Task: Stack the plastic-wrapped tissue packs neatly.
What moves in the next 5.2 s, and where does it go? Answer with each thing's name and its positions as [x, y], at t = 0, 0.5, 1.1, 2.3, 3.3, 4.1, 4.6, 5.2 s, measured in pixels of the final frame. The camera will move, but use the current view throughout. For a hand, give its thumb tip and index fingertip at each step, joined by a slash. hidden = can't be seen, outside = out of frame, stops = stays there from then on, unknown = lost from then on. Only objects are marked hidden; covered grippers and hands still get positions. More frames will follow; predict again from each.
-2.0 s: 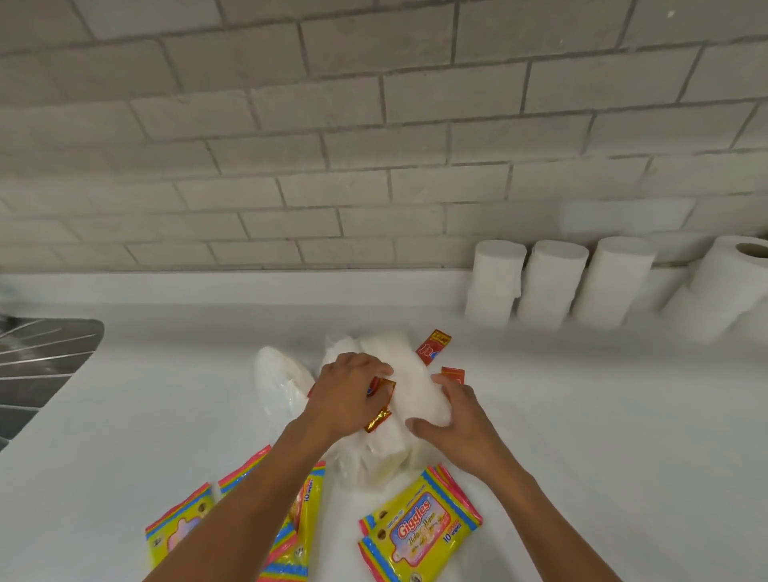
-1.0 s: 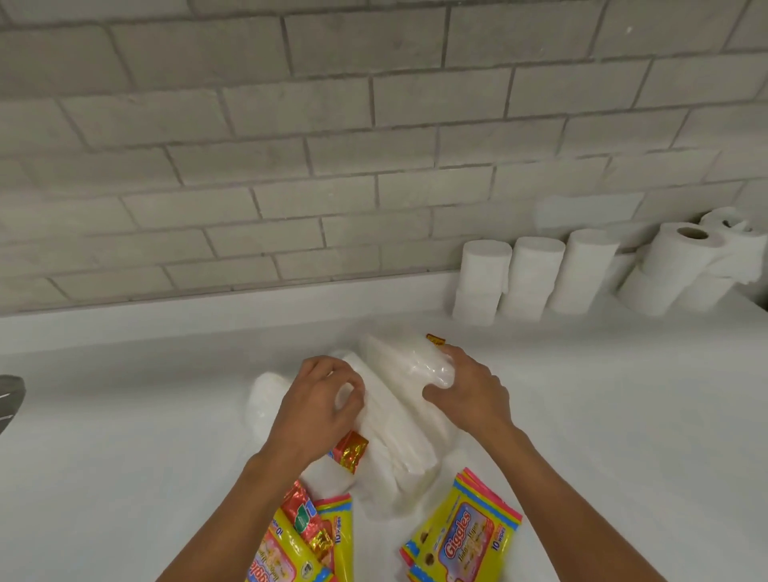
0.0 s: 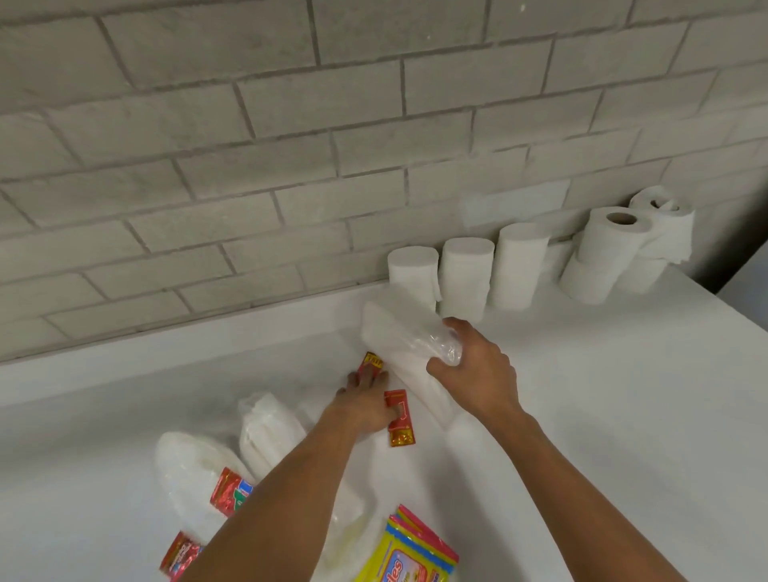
plastic-wrapped white tissue pack: [410, 348] [379, 351] [358, 367] [353, 404] stops
plastic-wrapped white tissue pack: [288, 450] [288, 450] [288, 450] [310, 481] [287, 464] [231, 409] [282, 384] [334, 344]
plastic-wrapped white tissue pack: [198, 478] [198, 478] [198, 478] [198, 478] [237, 511] [260, 486] stops
small red and gold snack packet: [371, 365] [397, 425] [401, 452] stops
small red and gold snack packet: [400, 418] [431, 481] [430, 494] stops
left hand: [398, 408]/[383, 368] [429, 466]/[416, 419] [358, 415]/[333, 425] [254, 411]/[250, 388] [207, 469]/[215, 436] [216, 414]/[199, 377] [282, 365]/[258, 332] [325, 324]/[306, 296]
right hand: [432, 361]/[445, 318] [400, 361]/[412, 321] [373, 359]/[391, 342] [297, 437]/[315, 395] [273, 451]/[300, 405] [247, 387]/[272, 344] [310, 346]/[340, 336] [394, 369]/[400, 368]

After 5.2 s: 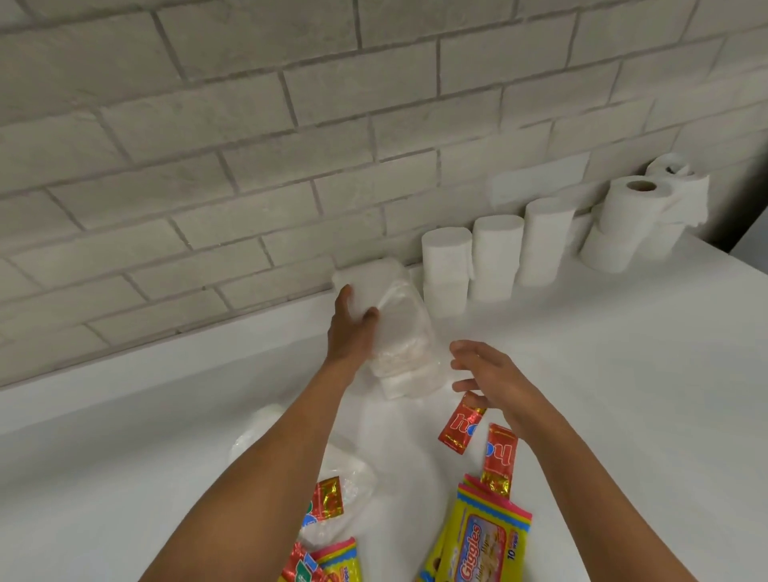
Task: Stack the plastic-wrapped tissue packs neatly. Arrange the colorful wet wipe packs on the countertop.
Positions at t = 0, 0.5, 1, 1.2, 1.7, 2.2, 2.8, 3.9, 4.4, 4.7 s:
plastic-wrapped white tissue pack: [394, 322] [397, 320] [402, 361] stops
plastic-wrapped white tissue pack: [330, 470] [330, 470] [330, 470] [294, 462] [282, 444] [297, 380] [379, 289] [376, 301] stops
left hand: [372, 308]/[348, 283] [379, 303]/[351, 285] [289, 378]/[276, 355] [260, 417]/[245, 394] [238, 431]/[210, 408] [270, 396]/[223, 365] [354, 286]/[321, 265] [309, 445]/[304, 426] [388, 524]/[384, 495] [436, 559]/[426, 525]
right hand: [451, 343]/[452, 343] [419, 391]/[414, 393] [332, 438]/[342, 426] [295, 453]/[321, 432] [284, 434]/[298, 415] [302, 372]/[310, 372] [445, 357]/[428, 384] [407, 467]/[399, 463] [477, 504]/[476, 474] [498, 533]/[503, 497]

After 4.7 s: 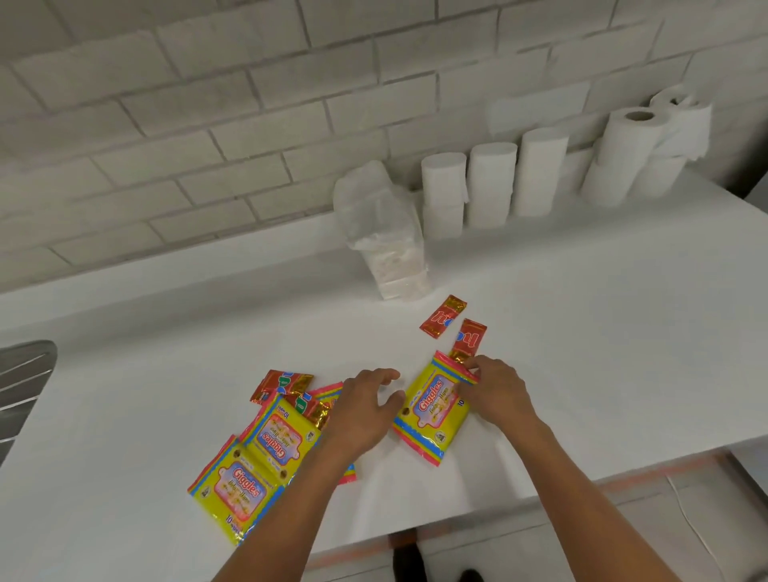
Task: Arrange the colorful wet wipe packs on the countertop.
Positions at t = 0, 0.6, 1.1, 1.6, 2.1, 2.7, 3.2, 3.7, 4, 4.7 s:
yellow wet wipe pack: [436, 404] [415, 384] [337, 327] [301, 270] [312, 266] [307, 276] stops
yellow wet wipe pack: [399, 409] [399, 409] [399, 409] [399, 409] [424, 398] [430, 402] [415, 389] [375, 337] [323, 292] [320, 264]
left hand: [400, 390]/[398, 372] [384, 376]/[380, 354] [328, 332]/[330, 323] [305, 283]/[303, 276] [315, 275]/[300, 260] [308, 283]/[291, 265] [363, 323]/[346, 290] [369, 346]/[369, 336] [318, 304]/[317, 298] [321, 269]/[311, 269]
right hand: [454, 383]/[464, 364] [436, 347]/[428, 344] [376, 297]/[370, 289] [413, 341]/[413, 333] [432, 380]/[446, 351] [438, 380]/[463, 359] [432, 350]/[428, 350] [384, 304]/[380, 302] [395, 288]/[398, 274] [417, 320]/[417, 316]

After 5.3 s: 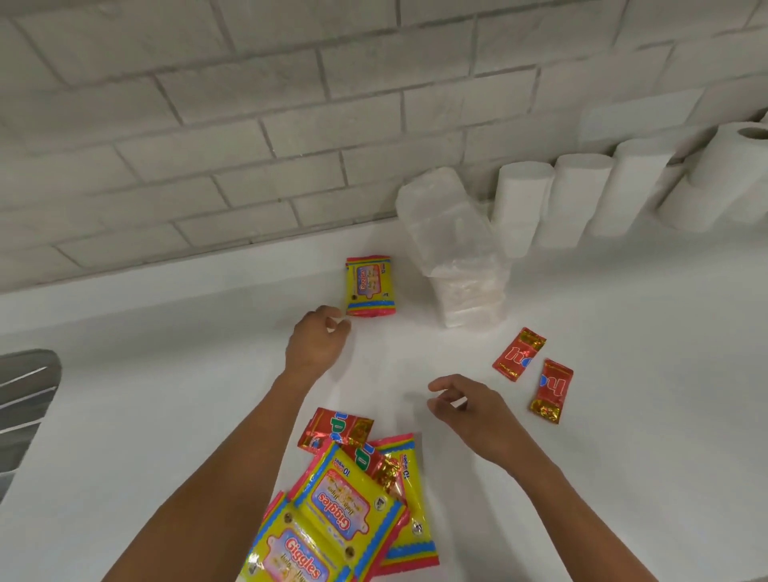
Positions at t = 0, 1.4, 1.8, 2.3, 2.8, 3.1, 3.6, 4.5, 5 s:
yellow wet wipe pack: [342, 504] [343, 380] [306, 326] [324, 292] [323, 296] [315, 322] stops
yellow wet wipe pack: [404, 504] [404, 504] [404, 504] [404, 504] [399, 503] [397, 502] [399, 479] [281, 316] [299, 293]
left hand: [346, 320]/[341, 315] [326, 382]/[316, 365] [291, 326]/[279, 310] [314, 290]/[305, 282] [311, 302]/[297, 290] [309, 330]/[295, 311] [322, 406]/[315, 381] [291, 317]/[290, 311] [315, 292]/[306, 294]
right hand: [432, 397]/[428, 389] [350, 395]/[356, 390] [367, 384]/[372, 380] [394, 416]/[398, 403] [388, 462]/[398, 433] [400, 457]/[406, 441] [407, 409]/[405, 409] [363, 385]/[369, 371] [359, 461]/[358, 450]

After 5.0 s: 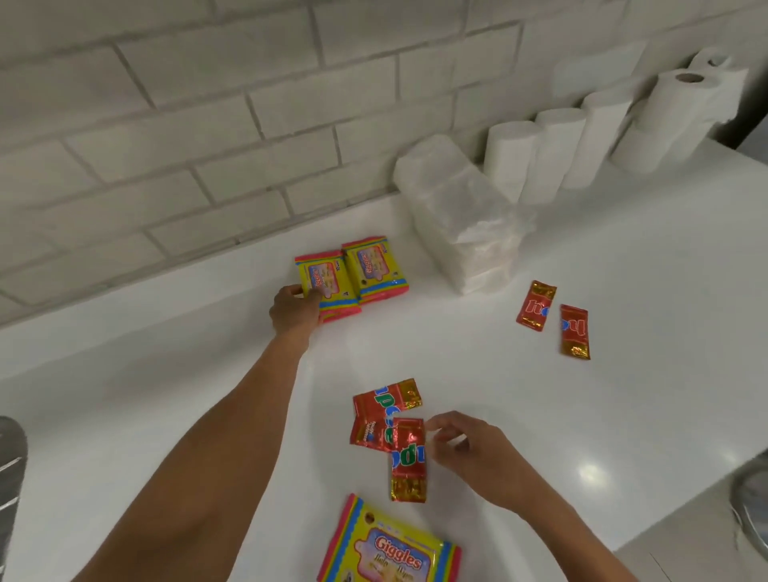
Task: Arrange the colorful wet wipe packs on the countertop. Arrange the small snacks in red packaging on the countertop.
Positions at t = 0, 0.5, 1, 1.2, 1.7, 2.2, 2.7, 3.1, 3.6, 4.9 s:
yellow wet wipe pack: [328, 283] [335, 307] [335, 307] [335, 307] [335, 307] [335, 307] [335, 307] [335, 307] hidden hidden
yellow wet wipe pack: [390, 552] [388, 562] [382, 558] [389, 565] [384, 433] [334, 322] [326, 280] stops
left hand: [325, 284]/[309, 290] [310, 310]/[296, 307] [320, 399]/[301, 383] [322, 441]/[301, 421] [336, 431]/[308, 410] [323, 331]/[299, 309] [316, 281]/[301, 271] [314, 278]/[293, 277] [436, 309]/[430, 299] [432, 340]/[421, 323]
right hand: [431, 441]/[426, 431] [391, 518]/[401, 488] [388, 581]/[402, 507] outside/[398, 533] [398, 439]/[404, 421] [416, 366]/[411, 354] [472, 363]/[466, 355] [512, 359]/[506, 352] [579, 335]/[571, 332] [529, 298]/[528, 292]

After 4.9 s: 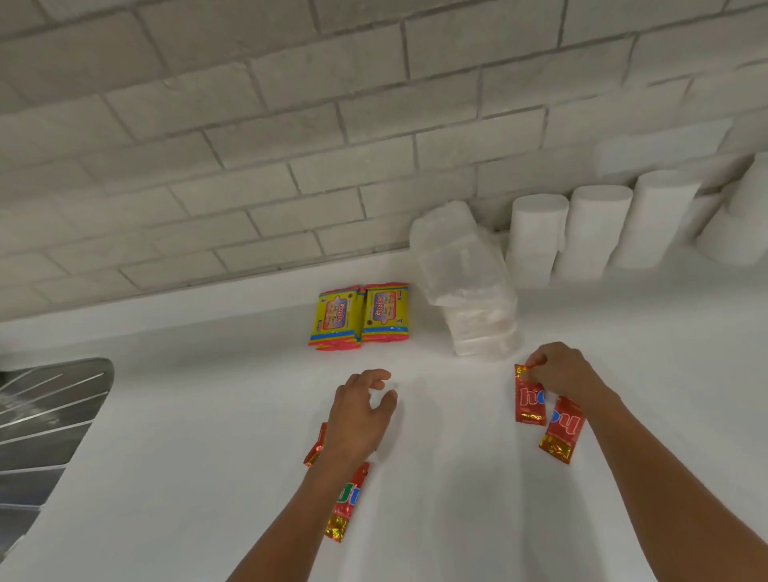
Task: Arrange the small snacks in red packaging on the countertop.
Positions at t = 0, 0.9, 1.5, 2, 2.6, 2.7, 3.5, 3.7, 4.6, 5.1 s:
small red and gold snack packet: [529, 395] [291, 382] [200, 334] stops
small red and gold snack packet: [563, 428] [563, 428] [563, 428] [563, 428] [563, 428] [563, 428] [563, 412] [545, 405] [456, 393] [272, 380]
left hand: [392, 389]/[389, 371] [285, 382]/[292, 380] [195, 332]/[199, 330] [191, 336]/[185, 336] [211, 336]/[213, 329] [223, 340]/[224, 331] [311, 386]/[308, 376] [314, 394]/[309, 382] [281, 380]/[285, 371] [262, 381]/[270, 357]
right hand: [524, 376]/[527, 369] [310, 364]/[312, 357] [281, 365]/[283, 360] [306, 368]/[306, 364] [359, 389]/[359, 383] [377, 400]/[378, 393] [551, 427]/[590, 406] [557, 424]/[560, 417] [462, 403]/[450, 389] [278, 385]/[260, 372]

